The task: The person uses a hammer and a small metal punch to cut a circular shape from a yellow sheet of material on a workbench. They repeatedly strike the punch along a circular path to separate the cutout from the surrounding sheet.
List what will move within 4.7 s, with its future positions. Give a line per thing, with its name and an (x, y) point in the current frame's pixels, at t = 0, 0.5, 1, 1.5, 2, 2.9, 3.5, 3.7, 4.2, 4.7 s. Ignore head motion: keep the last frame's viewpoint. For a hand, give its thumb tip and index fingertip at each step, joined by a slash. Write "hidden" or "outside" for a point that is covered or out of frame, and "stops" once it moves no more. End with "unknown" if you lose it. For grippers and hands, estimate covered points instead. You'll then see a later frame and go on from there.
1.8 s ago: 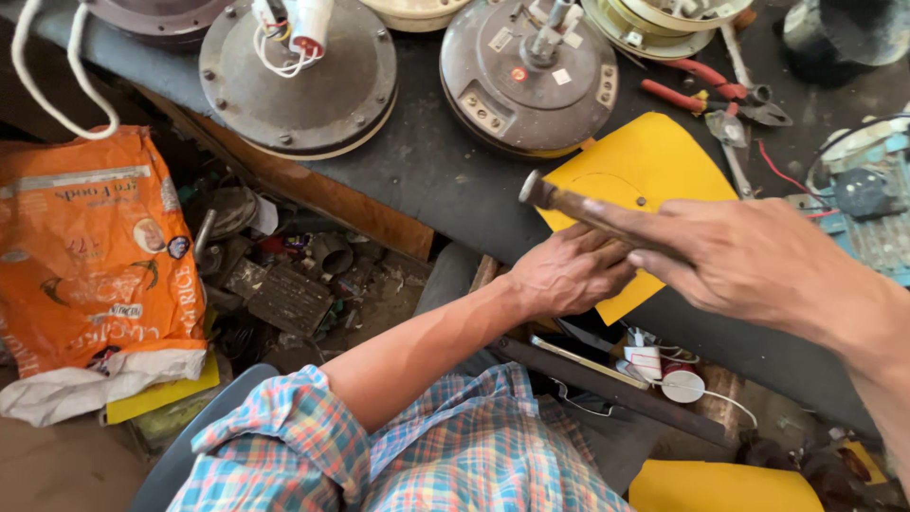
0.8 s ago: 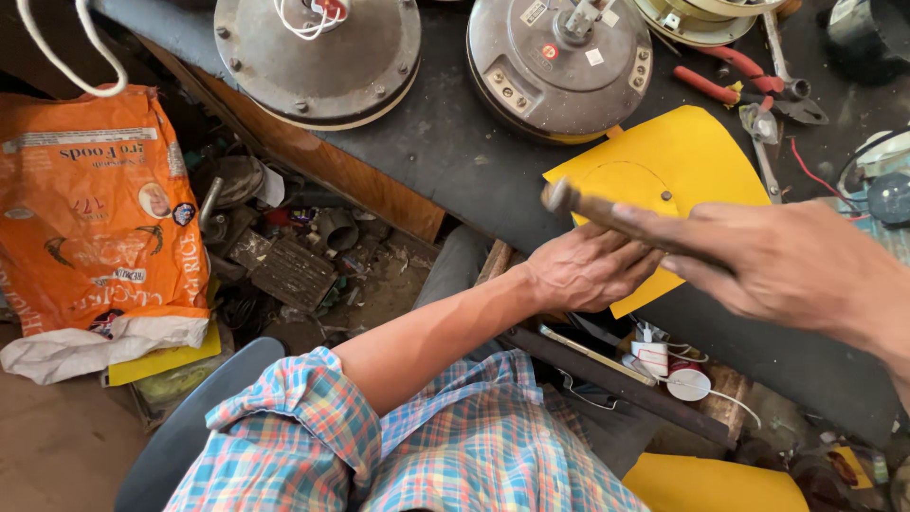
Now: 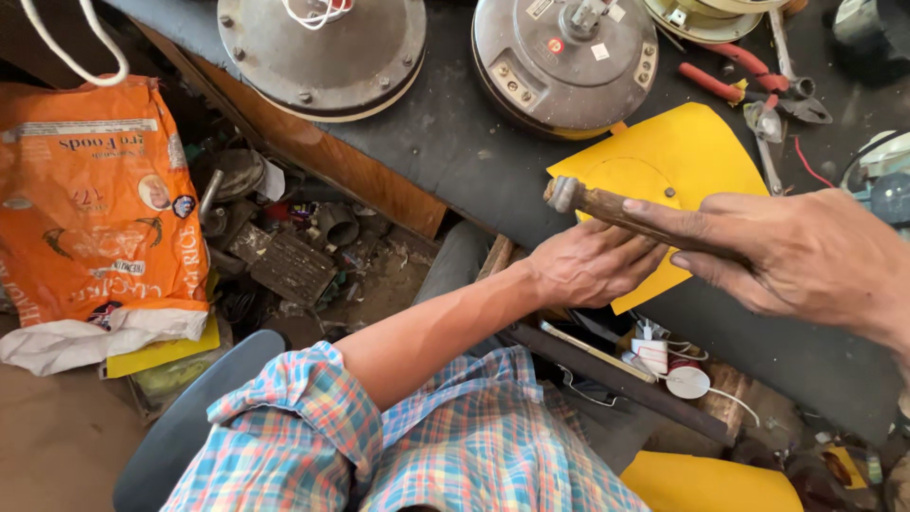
wooden-handled hammer: (623, 213) (627, 212) (621, 215) (621, 217) (626, 214) (622, 188) (627, 170) (622, 178) (631, 162) (621, 164)
yellow sheet with circular cut: (665, 174) (655, 172) (650, 174) (653, 174) (654, 170) (660, 165) (645, 194) (654, 158) (633, 184) (647, 153)
left hand: (629, 272)/(663, 240) (636, 273)/(659, 232) (633, 272)/(651, 235) (635, 273)/(659, 233) (635, 272)/(659, 230) (638, 267)/(656, 229) (640, 268)/(661, 224) (638, 269)/(658, 226) (645, 272)/(662, 226) (647, 276)/(660, 233)
right hand: (685, 265)/(629, 205) (686, 257)/(637, 194) (683, 260)/(627, 202) (674, 256)/(626, 203) (691, 261)/(642, 211) (664, 241)/(633, 176) (662, 222)/(641, 158) (661, 227)/(633, 165) (662, 215)/(646, 148) (647, 220)/(625, 156)

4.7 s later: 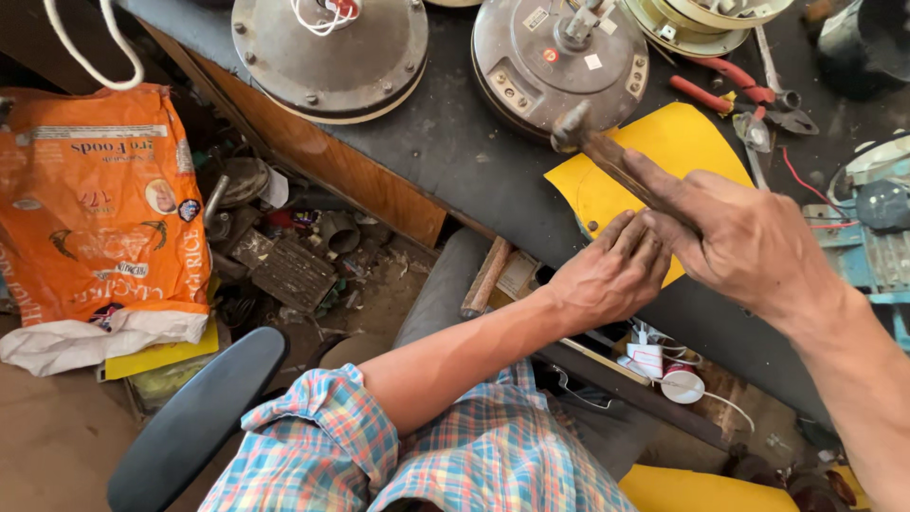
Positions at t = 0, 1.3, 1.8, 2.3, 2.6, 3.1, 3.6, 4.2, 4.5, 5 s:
wooden-handled hammer: (623, 168) (772, 256) (744, 285) (714, 215) (709, 184) (725, 163) (736, 140) (737, 139) (725, 154) (730, 170)
yellow sheet with circular cut: (648, 159) (655, 188) (677, 193) (668, 198) (670, 188) (664, 195) (659, 191) (661, 188) (665, 190) (668, 219)
left hand: (648, 279)/(661, 237) (631, 256)/(656, 210) (606, 273)/(650, 233) (613, 272)/(658, 235) (624, 261)/(665, 229) (624, 263)/(664, 225) (622, 266)/(661, 224) (621, 268)/(663, 221) (628, 263)/(664, 226) (618, 269)/(660, 241)
right hand: (649, 222)/(627, 160) (760, 307)/(793, 252) (738, 327)/(765, 279) (722, 265)/(736, 205) (726, 230)/(732, 170) (743, 204)/(742, 152) (744, 187)/(742, 137) (748, 193)/(750, 142) (743, 196)/(737, 145) (753, 212)/(753, 161)

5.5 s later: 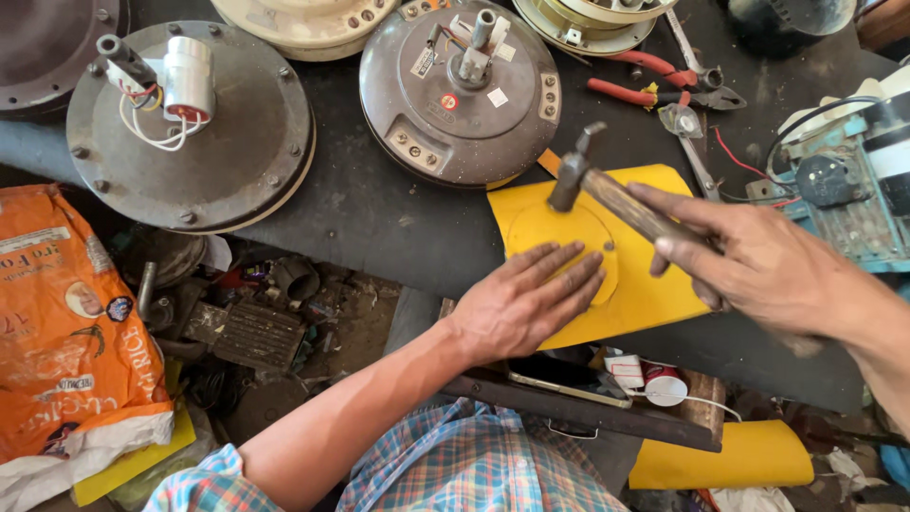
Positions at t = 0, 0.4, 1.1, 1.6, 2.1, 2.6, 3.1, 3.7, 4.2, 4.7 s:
wooden-handled hammer: (626, 206) (642, 183) (626, 192) (655, 166) (663, 188) (654, 197) (682, 236) (683, 322) (693, 342) (727, 318)
yellow sheet with circular cut: (603, 253) (603, 252) (608, 249) (606, 249) (606, 249) (604, 247) (595, 251) (598, 258) (612, 294) (609, 311)
left hand: (559, 313)/(598, 271) (559, 312)/(597, 270) (561, 314)/(595, 271) (561, 312)/(595, 269) (563, 310)/(595, 266) (561, 309)/(593, 265) (554, 306)/(586, 267) (547, 307)/(585, 271) (525, 300)/(577, 269) (503, 324)/(553, 249)
right hand: (676, 239)/(665, 217) (664, 231)/(653, 173) (647, 236)/(641, 173) (667, 229)/(661, 167) (687, 232)/(678, 178) (682, 240)/(672, 185) (704, 291)/(699, 226) (686, 366)/(699, 305) (679, 388)/(718, 331) (707, 354)/(747, 297)

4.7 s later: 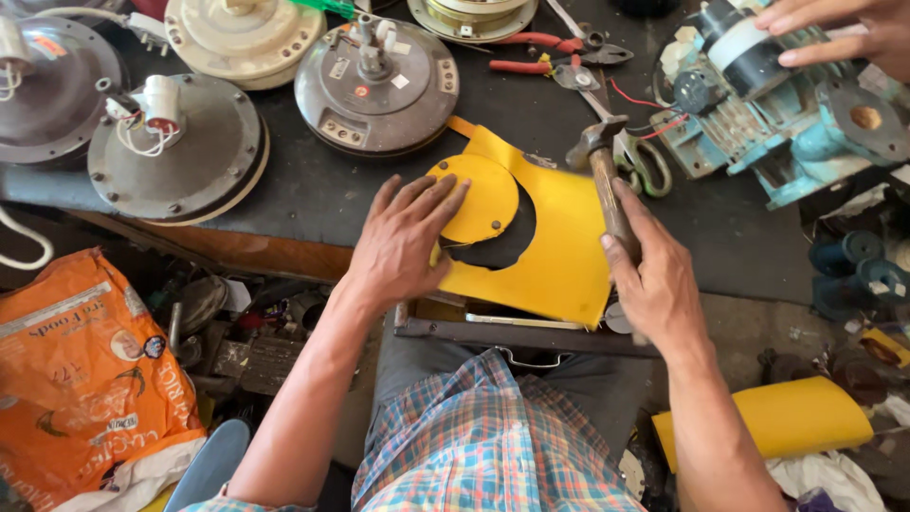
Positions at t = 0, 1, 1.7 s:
wooden-handled hammer: (610, 199) (568, 168) (569, 133)
yellow sheet with circular cut: (523, 225) (505, 235) (511, 231)
left hand: (441, 256)/(460, 180) (494, 244)/(469, 173) (494, 244)/(474, 172)
right hand: (606, 236)/(618, 176) (585, 199)/(578, 151) (576, 174)/(569, 129)

